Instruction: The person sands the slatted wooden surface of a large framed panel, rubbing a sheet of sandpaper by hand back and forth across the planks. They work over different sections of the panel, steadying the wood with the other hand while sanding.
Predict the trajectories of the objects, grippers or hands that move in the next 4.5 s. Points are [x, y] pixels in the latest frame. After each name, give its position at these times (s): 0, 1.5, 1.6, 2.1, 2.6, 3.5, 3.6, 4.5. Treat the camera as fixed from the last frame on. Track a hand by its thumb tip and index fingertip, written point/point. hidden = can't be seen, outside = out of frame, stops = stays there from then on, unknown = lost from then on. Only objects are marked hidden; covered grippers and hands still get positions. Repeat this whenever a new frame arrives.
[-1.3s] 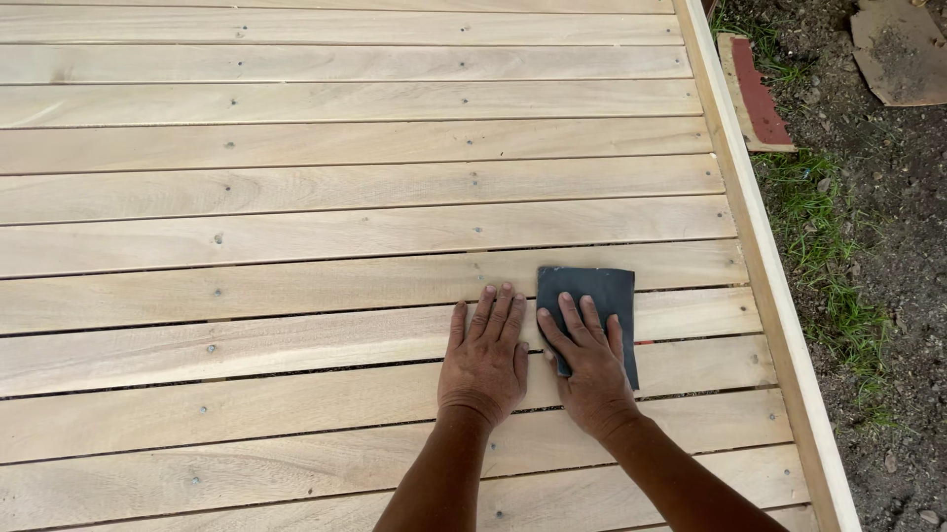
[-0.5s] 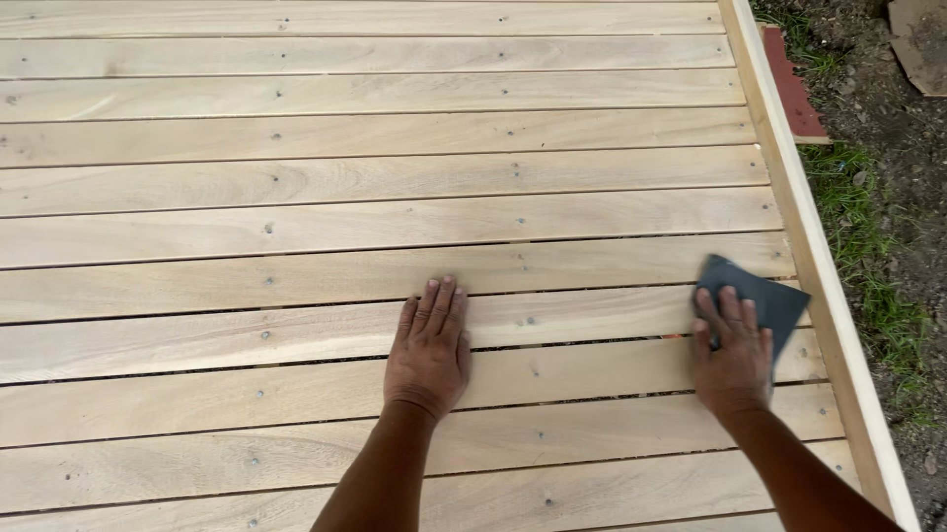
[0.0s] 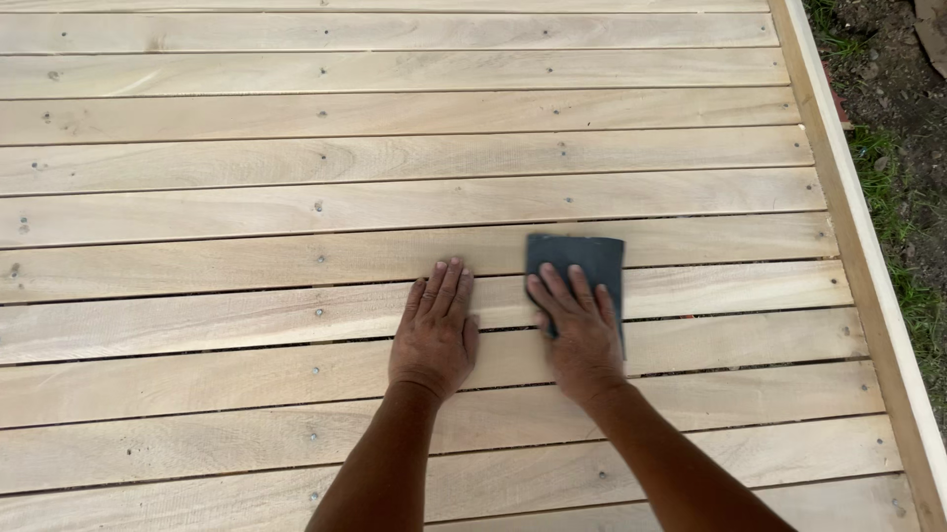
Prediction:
dark gray sandpaper sheet: [577, 285] [581, 302] [465, 297] [547, 305] [586, 301] [572, 303] [549, 304] [818, 337]
left hand: [473, 318]/[463, 271] [288, 298]/[275, 253] [293, 299]/[280, 254] [295, 300]/[283, 253] [292, 298]/[281, 250] [403, 316]/[384, 263] [481, 338]/[472, 284] [498, 330]/[495, 283]
right hand: [544, 318]/[540, 282] [521, 297]/[541, 266] [411, 313]/[425, 277] [490, 299]/[511, 265] [535, 304]/[543, 269] [524, 317]/[532, 278] [516, 337]/[516, 299] [747, 333]/[777, 297]

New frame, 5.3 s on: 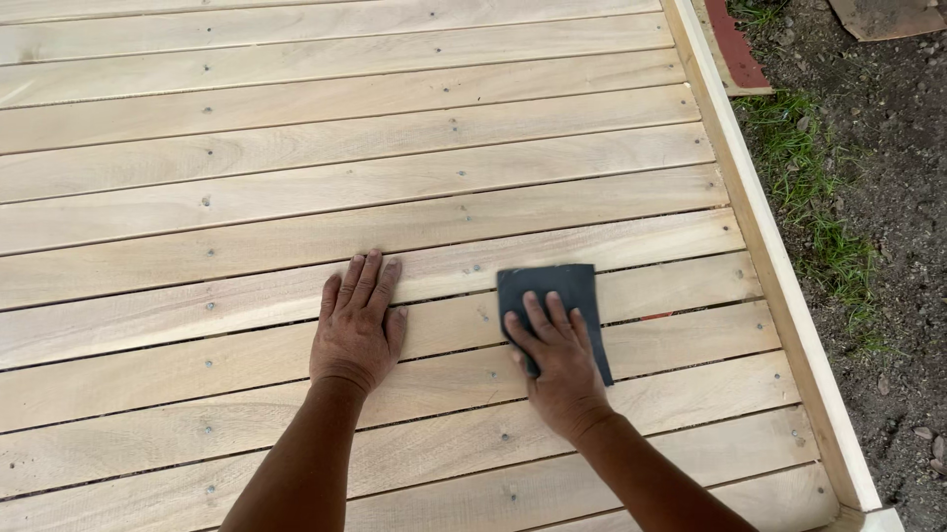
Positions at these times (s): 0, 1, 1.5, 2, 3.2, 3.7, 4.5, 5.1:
dark gray sandpaper sheet: [552, 319] [715, 317] [720, 286] [629, 313] [607, 332] [619, 332] [742, 342] [744, 346]
left hand: [399, 306]/[392, 261] [399, 303]/[385, 257] [398, 302]/[382, 256] [396, 302]/[381, 256] [389, 302]/[381, 257] [385, 301]/[380, 255] [400, 297]/[375, 253] [418, 295]/[374, 257]
right hand: [525, 349]/[521, 315] [659, 320]/[665, 297] [657, 306]/[666, 266] [594, 351]/[588, 309] [592, 381]/[572, 348] [603, 378]/[589, 344] [687, 364]/[684, 328] [687, 360]/[693, 325]

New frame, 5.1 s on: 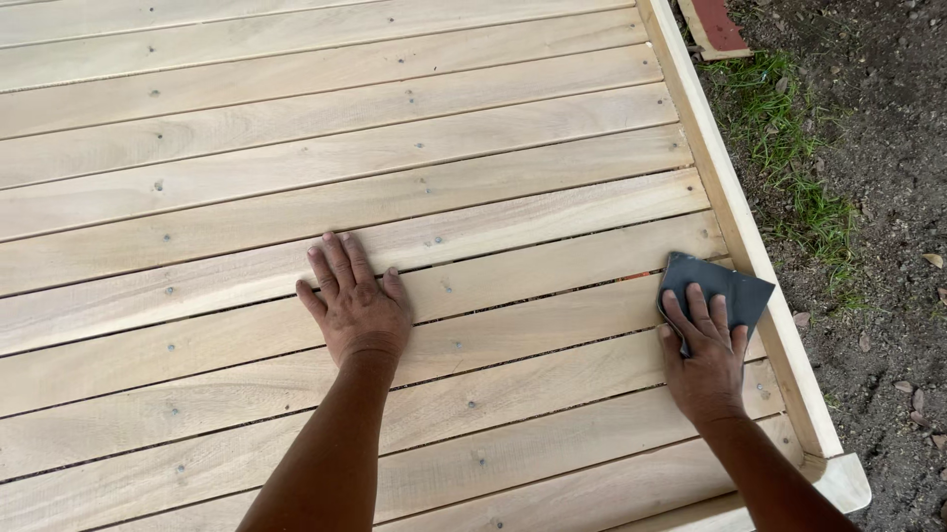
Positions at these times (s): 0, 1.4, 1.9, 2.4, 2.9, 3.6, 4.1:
dark gray sandpaper sheet: [712, 304] [383, 364] [380, 354] [383, 352] [432, 346] [361, 351] [435, 342]
left hand: [389, 271]/[342, 234] [302, 317]/[307, 273] [182, 337]/[186, 291] [162, 344]/[182, 296] [171, 344]/[185, 298] [168, 340]/[180, 296] [162, 343]/[176, 294]
right hand: [658, 322]/[663, 287] [365, 396]/[352, 354] [340, 384]/[341, 339] [335, 365]/[345, 324] [381, 352]/[396, 318] [312, 373]/[329, 330] [383, 350]/[402, 314]

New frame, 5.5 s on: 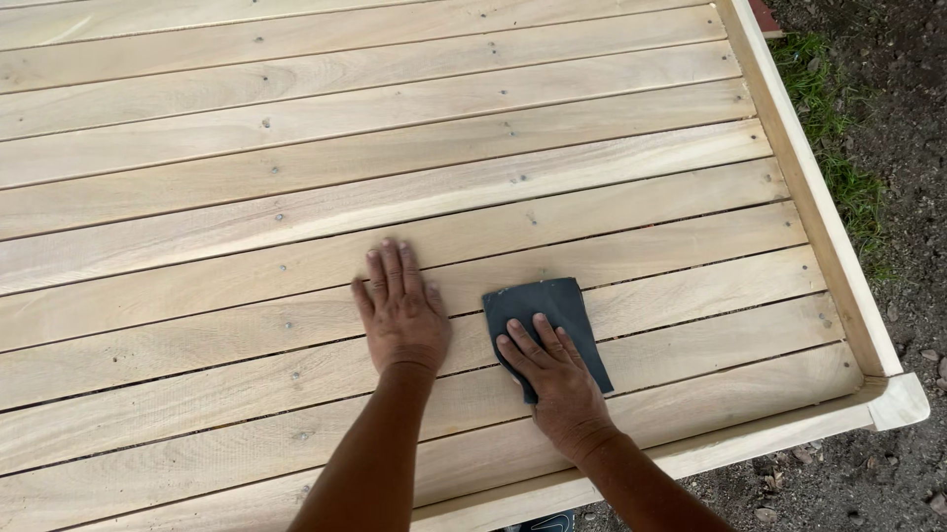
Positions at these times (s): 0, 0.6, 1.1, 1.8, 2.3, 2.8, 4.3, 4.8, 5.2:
dark gray sandpaper sheet: [543, 337] [636, 309] [623, 306] [650, 264] [577, 302] [424, 307] [537, 363] [329, 385] [479, 379]
left hand: [432, 283]/[402, 242] [541, 277]/[512, 235] [533, 283]/[504, 242] [623, 278]/[602, 274] [587, 357]/[604, 293] [482, 333]/[465, 271] [587, 418]/[577, 346] [402, 383]/[359, 338] [502, 435]/[521, 375]
right hand: [537, 381]/[505, 343] [619, 356]/[604, 322] [589, 333]/[584, 299] [713, 282]/[684, 273] [713, 310]/[765, 295] [712, 312]/[765, 293] [706, 353]/[735, 321] stops

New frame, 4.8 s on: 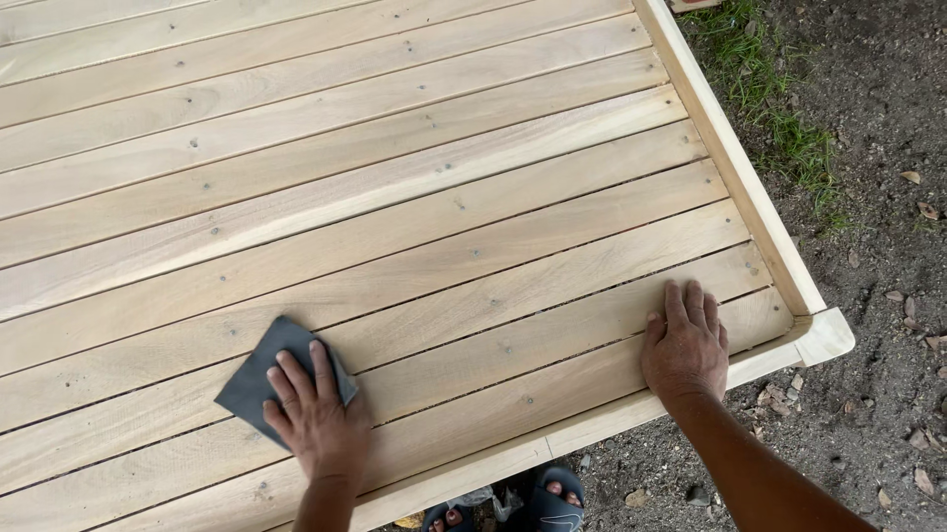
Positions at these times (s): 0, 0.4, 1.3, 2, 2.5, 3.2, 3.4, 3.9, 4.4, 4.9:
dark gray sandpaper sheet: [286, 384] [436, 364] [461, 353] [596, 322] [659, 302] [634, 338] [709, 299] [712, 296] [704, 300] [700, 312]
left hand: [359, 375]/[313, 337] [464, 415]/[476, 355] [516, 394]/[504, 325] [638, 364]/[641, 309] [700, 360]/[714, 316] [674, 402]/[687, 350] [751, 350]/[755, 302] [753, 341]/[749, 293] [745, 336]/[744, 290] [746, 353]/[741, 307]
right hand: [655, 312]/[675, 280] [654, 313]/[674, 280] [706, 285]/[710, 248] [774, 276]/[765, 241] [807, 270]/[777, 238] [797, 272]/[765, 242] [799, 267]/[770, 237] [810, 260]/[771, 236] [819, 254]/[775, 234] [818, 252]/[773, 232]

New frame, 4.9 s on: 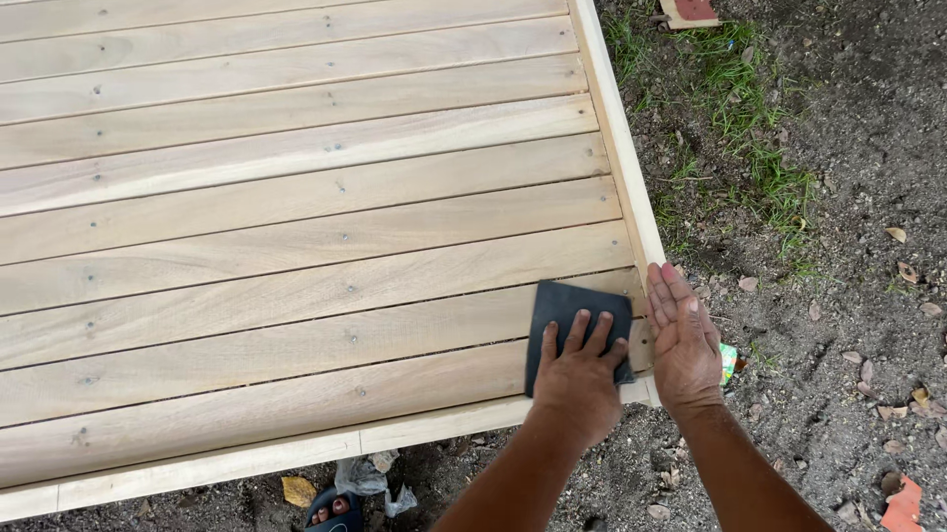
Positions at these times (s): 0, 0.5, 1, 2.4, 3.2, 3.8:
dark gray sandpaper sheet: [579, 338] [589, 340] [409, 360] [227, 364] [193, 347] [63, 342]
left hand: [611, 388]/[622, 340] [620, 396]/[633, 348] [439, 399]/[459, 367] [268, 398]/[291, 358] [255, 364]/[229, 312] [149, 357]/[101, 301]
right hand: [696, 294]/[666, 266] [692, 294]/[664, 267] [675, 295]/[657, 267] [502, 305]/[509, 280] [328, 311]/[353, 265] [233, 281]/[267, 234]

